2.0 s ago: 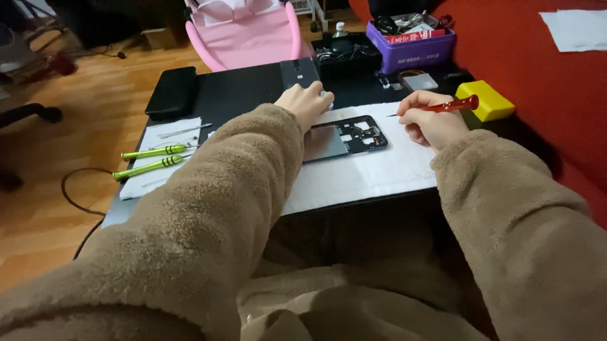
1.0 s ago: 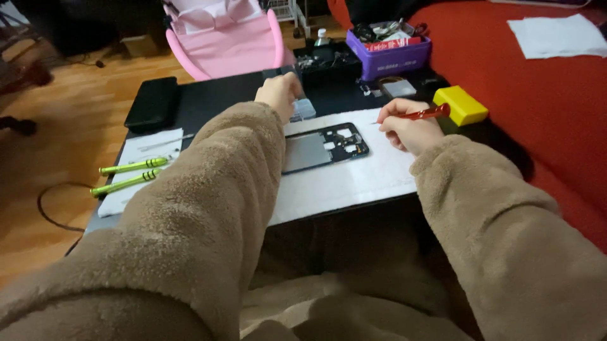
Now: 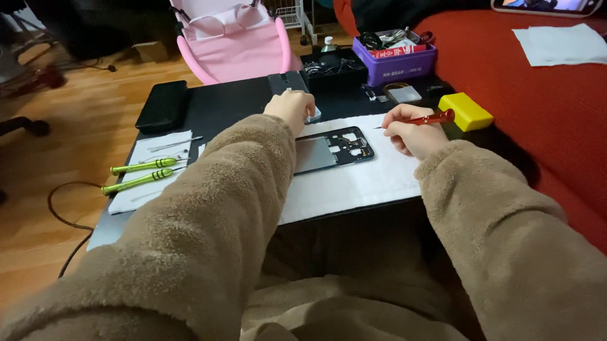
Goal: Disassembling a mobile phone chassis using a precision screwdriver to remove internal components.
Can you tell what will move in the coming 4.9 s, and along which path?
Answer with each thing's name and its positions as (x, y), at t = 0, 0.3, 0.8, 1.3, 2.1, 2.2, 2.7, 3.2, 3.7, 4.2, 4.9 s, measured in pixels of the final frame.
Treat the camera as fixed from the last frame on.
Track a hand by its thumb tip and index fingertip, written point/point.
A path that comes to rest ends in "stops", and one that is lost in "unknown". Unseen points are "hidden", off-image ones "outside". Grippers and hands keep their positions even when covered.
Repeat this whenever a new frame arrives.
red precision screwdriver: (421, 120) (422, 120) (423, 121) (422, 120) (415, 102) (410, 102) (389, 95) (381, 95) stops
left hand: (299, 115)/(311, 116) (297, 115)/(307, 116) (309, 115)/(315, 108) (301, 121)/(303, 116) (323, 126)/(330, 118) (351, 133)/(353, 127) (356, 137)/(356, 137) (355, 141)/(361, 135) stops
right hand: (386, 132)/(382, 128) (388, 131)/(383, 127) (388, 130)/(383, 128) (387, 130)/(382, 127) (384, 105)/(387, 123) (382, 106)/(383, 122) (366, 107)/(373, 114) (368, 125)/(367, 121) (358, 113)/(384, 118) (379, 130)/(368, 124) (363, 128)/(369, 115)

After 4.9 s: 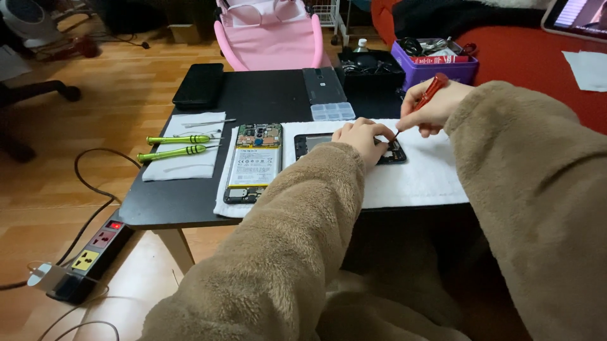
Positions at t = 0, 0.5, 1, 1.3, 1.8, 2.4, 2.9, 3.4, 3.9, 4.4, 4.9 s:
red precision screwdriver: (420, 104) (420, 108) (425, 107) (423, 106) (444, 125) (454, 125) stops
left hand: (386, 145)/(394, 141) (385, 146)/(392, 140) (386, 146)/(392, 140) (385, 146)/(393, 140) (389, 142)/(392, 139) (389, 138)/(391, 129) (391, 138)/(383, 128) (379, 133)/(376, 129) (318, 111)/(327, 108) (331, 115)/(340, 115) (332, 118)/(341, 110)
right hand: (397, 132)/(404, 120) (398, 99)/(400, 125) (404, 129)/(409, 123) (419, 131)/(404, 125) (426, 141)/(417, 132) (432, 136)/(425, 126) stops

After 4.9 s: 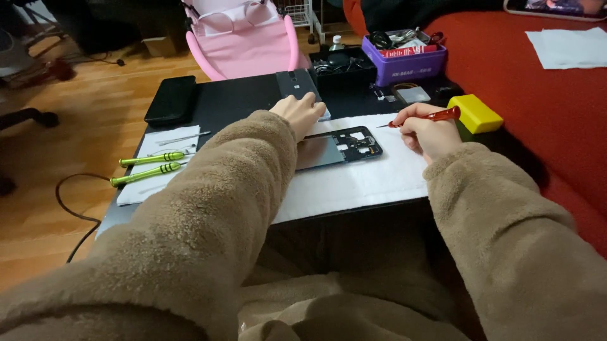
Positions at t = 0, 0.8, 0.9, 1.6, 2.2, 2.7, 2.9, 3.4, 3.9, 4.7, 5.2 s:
red precision screwdriver: (424, 119) (423, 120) (422, 120) (420, 119) (422, 119) (417, 118) (415, 113) stops
left hand: (308, 120)/(317, 112) (310, 119)/(330, 115) (319, 117)/(328, 113) (309, 122)/(319, 116) (307, 114)/(314, 116) (308, 114)/(311, 108) (306, 115)/(311, 111) (303, 119)/(308, 116) (313, 116)/(317, 112) (369, 141)/(368, 134) (371, 141)/(370, 136)
right hand: (405, 130)/(395, 123) (402, 129)/(393, 124) (402, 129)/(393, 124) (402, 129)/(393, 122) (402, 131)/(392, 124) (401, 126)/(391, 120) (400, 116)/(393, 113) (405, 99)/(403, 112) (402, 100)/(403, 114) stops

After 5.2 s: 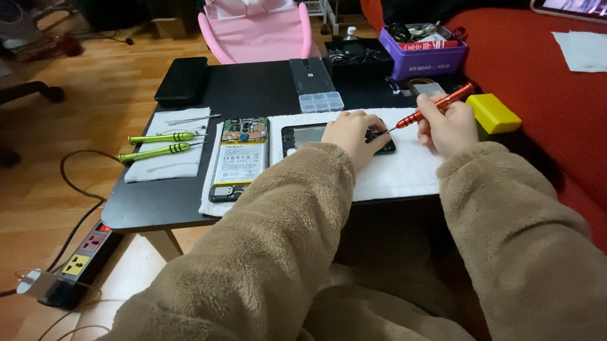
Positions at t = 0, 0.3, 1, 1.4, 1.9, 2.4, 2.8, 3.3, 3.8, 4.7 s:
red precision screwdriver: (432, 109) (432, 106) (372, 138) stops
small thin metal bracket: hidden hidden (378, 116) (380, 117) (383, 116) (386, 119) (386, 117) (385, 117) (386, 119) (495, 72)
left hand: (386, 137)/(384, 132) (385, 134)/(383, 136) (378, 117)/(376, 121) (381, 115)/(371, 119) (384, 112)/(375, 117) (382, 112)/(375, 114) (379, 115)/(378, 113) (377, 117)/(378, 112) (379, 120)/(380, 114) (394, 196)/(394, 187)
right hand: (419, 96)/(420, 109) (419, 98)/(416, 103) (380, 136)/(379, 124) (376, 137)/(379, 127) (376, 132)/(382, 127) (391, 122)/(391, 119) (392, 120)/(392, 119) (391, 122)/(391, 119) (389, 123)/(392, 122) (504, 80)/(504, 80)

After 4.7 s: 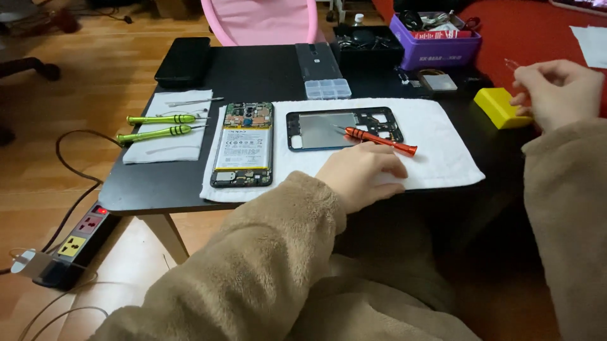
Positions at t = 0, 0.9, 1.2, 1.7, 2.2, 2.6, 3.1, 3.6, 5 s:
small thin metal bracket: (511, 64) (454, 72) (470, 35) (436, 71) (410, 99) (409, 99) (409, 100) (409, 99) (411, 85)
left hand: (401, 188)/(400, 178) (403, 196)/(403, 187) (426, 156)/(417, 146) (353, 124)/(351, 117) (352, 122)/(351, 120) (351, 121)/(351, 123) (351, 121)/(352, 122) (351, 122)/(352, 122) (351, 123)/(355, 128)
right hand: (519, 73)/(519, 73) (467, 79)/(467, 74) (478, 38)/(482, 40) (420, 96)/(423, 93) (417, 109)/(420, 106) (416, 110)/(419, 110) (411, 111)/(418, 110) (414, 108)/(417, 109) (415, 90)/(421, 88)

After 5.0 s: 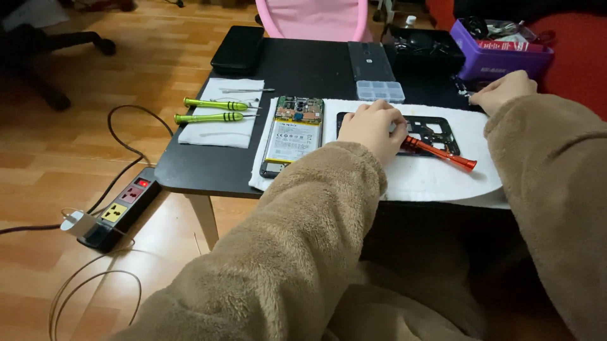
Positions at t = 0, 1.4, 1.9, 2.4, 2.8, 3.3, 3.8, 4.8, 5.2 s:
right hand: (469, 100)/(477, 98) (462, 97)/(472, 97) (474, 90)/(482, 89) (464, 95)/(475, 98) (457, 99)/(469, 102) (464, 101)/(470, 100) (466, 102)/(470, 101) (462, 95)/(473, 95) (460, 98)/(466, 98)

